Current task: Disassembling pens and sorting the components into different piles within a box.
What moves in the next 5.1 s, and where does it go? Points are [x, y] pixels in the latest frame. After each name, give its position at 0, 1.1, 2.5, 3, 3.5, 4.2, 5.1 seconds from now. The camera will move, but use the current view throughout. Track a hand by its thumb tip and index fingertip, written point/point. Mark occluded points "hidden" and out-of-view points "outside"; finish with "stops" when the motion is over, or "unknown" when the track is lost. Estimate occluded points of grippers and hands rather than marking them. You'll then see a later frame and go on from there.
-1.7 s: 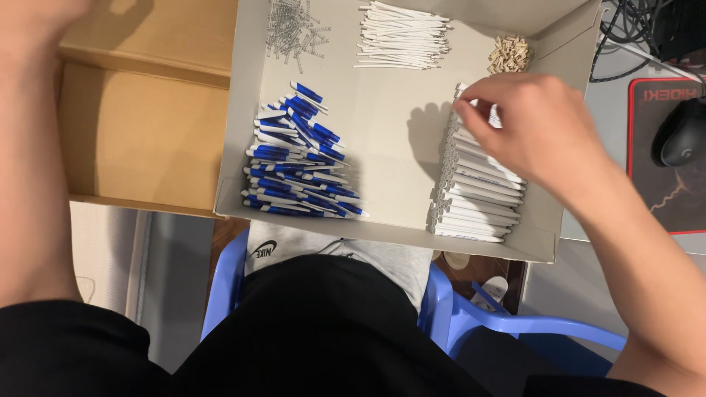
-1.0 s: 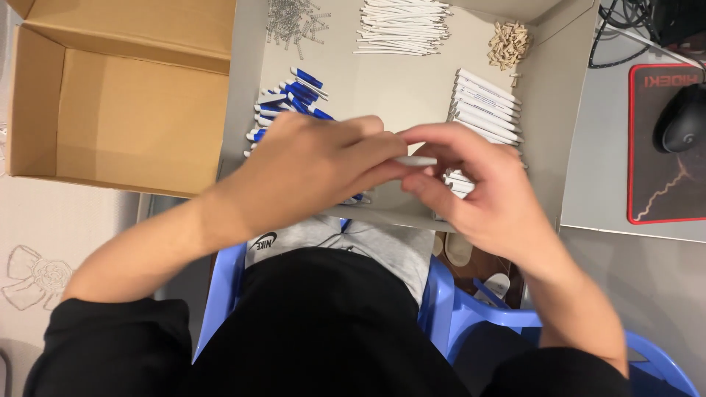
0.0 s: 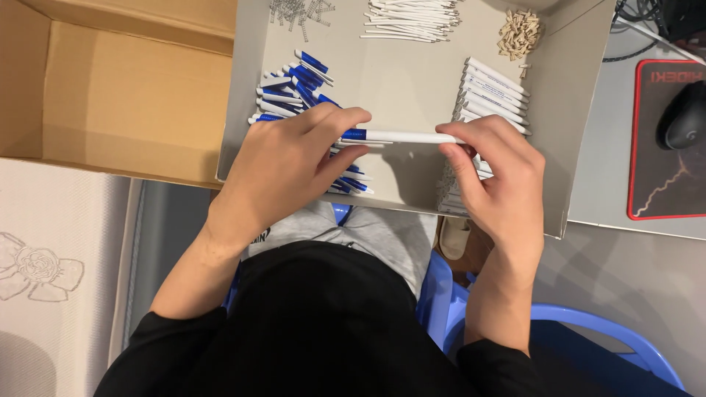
left hand: [361, 147]/[359, 117] [363, 142]/[362, 124] [351, 139]/[361, 121] [351, 139]/[363, 120] [350, 144]/[358, 133] stops
right hand: [448, 138]/[440, 135] [450, 144]/[444, 162] [430, 153]/[437, 141] [437, 147]/[439, 146] [430, 151]/[433, 148] [426, 161]/[425, 136] [421, 158]/[422, 143]

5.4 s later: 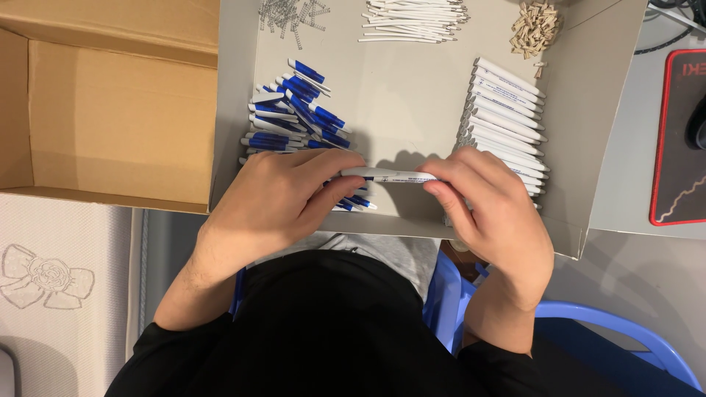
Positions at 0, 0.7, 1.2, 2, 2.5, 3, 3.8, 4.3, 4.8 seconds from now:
white pen barrel: [417, 176] [420, 178] [421, 177] [423, 179] [435, 169] [433, 163] [421, 141] [404, 138] [406, 128]
blue pen cap with white clip: [357, 173] [359, 175] [362, 177] [364, 182] [355, 155] [353, 182] [355, 151] [354, 157] [368, 171]
left hand: [354, 180]/[360, 164] [353, 182]/[361, 168] [354, 182]/[358, 179] [352, 175]/[329, 213] [343, 163]/[351, 152] [340, 179]/[364, 168] [343, 158]/[357, 140] [345, 168]/[355, 154] [343, 166]/[364, 151]
right hand: [433, 182]/[424, 176] [432, 181]/[423, 175] [428, 180]/[427, 173] [427, 183]/[427, 177] [440, 176]/[443, 166] [443, 173]/[445, 163] [432, 162]/[436, 166] [393, 146]/[431, 157] [395, 167]/[360, 159]

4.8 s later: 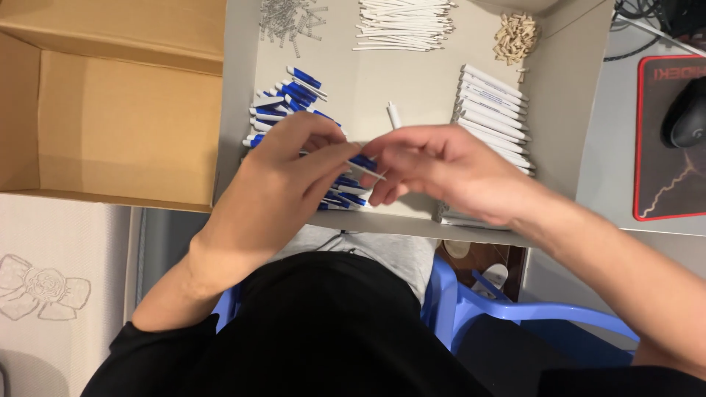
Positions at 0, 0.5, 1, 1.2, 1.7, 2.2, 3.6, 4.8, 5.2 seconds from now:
white pen barrel: [397, 124] [397, 124] [397, 124] [397, 124] [397, 124] [399, 151] [426, 183] [511, 141] [495, 175]
blue pen cap with white clip: [363, 164] [365, 155] [345, 157] [306, 149] hidden hidden hidden hidden hidden
thin white ink refill: hidden hidden hidden hidden hidden hidden [377, 166] [360, 145] [356, 147]
left hand: [340, 160]/[359, 146] [358, 162]/[361, 132] [335, 168]/[333, 145] [292, 164]/[293, 150] [280, 177]/[271, 165] [286, 179]/[278, 168] [355, 168]/[367, 164] [303, 156]/[308, 152] [300, 158]/[307, 156]
right hand: [387, 161]/[355, 156] [387, 170]/[359, 162] [389, 171]/[362, 165] [443, 101]/[439, 99] [556, 46]/[546, 47] [381, 142]/[416, 141] [436, 163]/[424, 144] [521, 140]/[510, 119] [498, 174]/[500, 162]

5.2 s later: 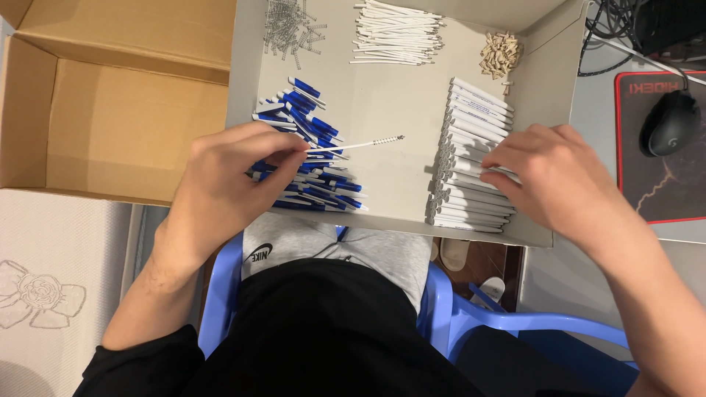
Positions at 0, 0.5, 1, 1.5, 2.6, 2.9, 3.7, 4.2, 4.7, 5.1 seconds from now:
thin white ink refill: [353, 146] [355, 150] [370, 158] [373, 126] hidden hidden hidden hidden hidden hidden
small metal spring: [385, 140] [387, 145] [403, 156] hidden hidden [419, 146] hidden hidden hidden hidden
left hand: [301, 155]/[308, 153] [302, 156]/[309, 157] [317, 160]/[324, 158] [323, 121]/[323, 129] [402, 58]/[410, 38] [405, 143]/[392, 146] [242, 32]/[266, 31] [251, 69]/[267, 68] [252, 75]/[265, 76] [254, 19]/[276, 31]
right hand: [486, 178]/[488, 166] [483, 190]/[484, 178] [455, 166]/[450, 167] [451, 154]/[449, 154] [459, 143]/[455, 144] [432, 150]/[428, 147] [429, 342]/[404, 339] [415, 180]/[400, 159] [429, 170]/[448, 189] [425, 174]/[420, 169]

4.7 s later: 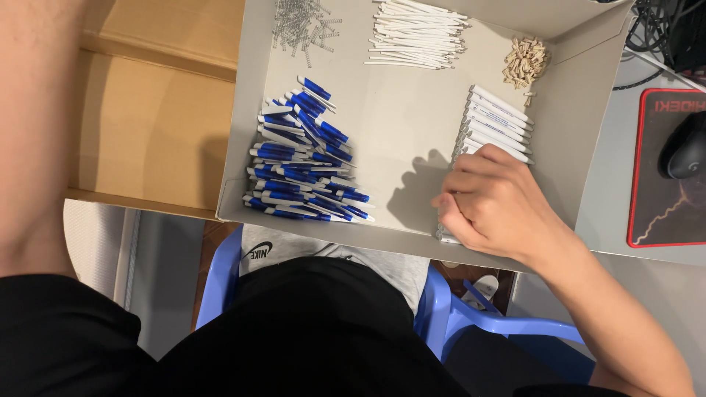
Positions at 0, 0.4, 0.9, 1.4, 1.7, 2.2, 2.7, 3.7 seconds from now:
white pen with blue cap: hidden hidden [311, 11] [416, 180] [397, 158] [400, 174] [394, 175] [391, 174]
left hand: [256, 67]/[271, 68] [263, 14]/[286, 28] [267, 4]/[305, 41] [425, 191]/[419, 173] [389, 173]/[379, 158] [354, 171]/[359, 162] [362, 176]/[363, 165] [359, 174]/[360, 165]
right hand: [443, 189]/[461, 209] [438, 194]/[432, 186] [477, 169]/[453, 198] [448, 186]/[435, 191] [456, 175]/[455, 181] [437, 187]/[423, 174] [441, 182]/[435, 184] [439, 182]/[431, 173]

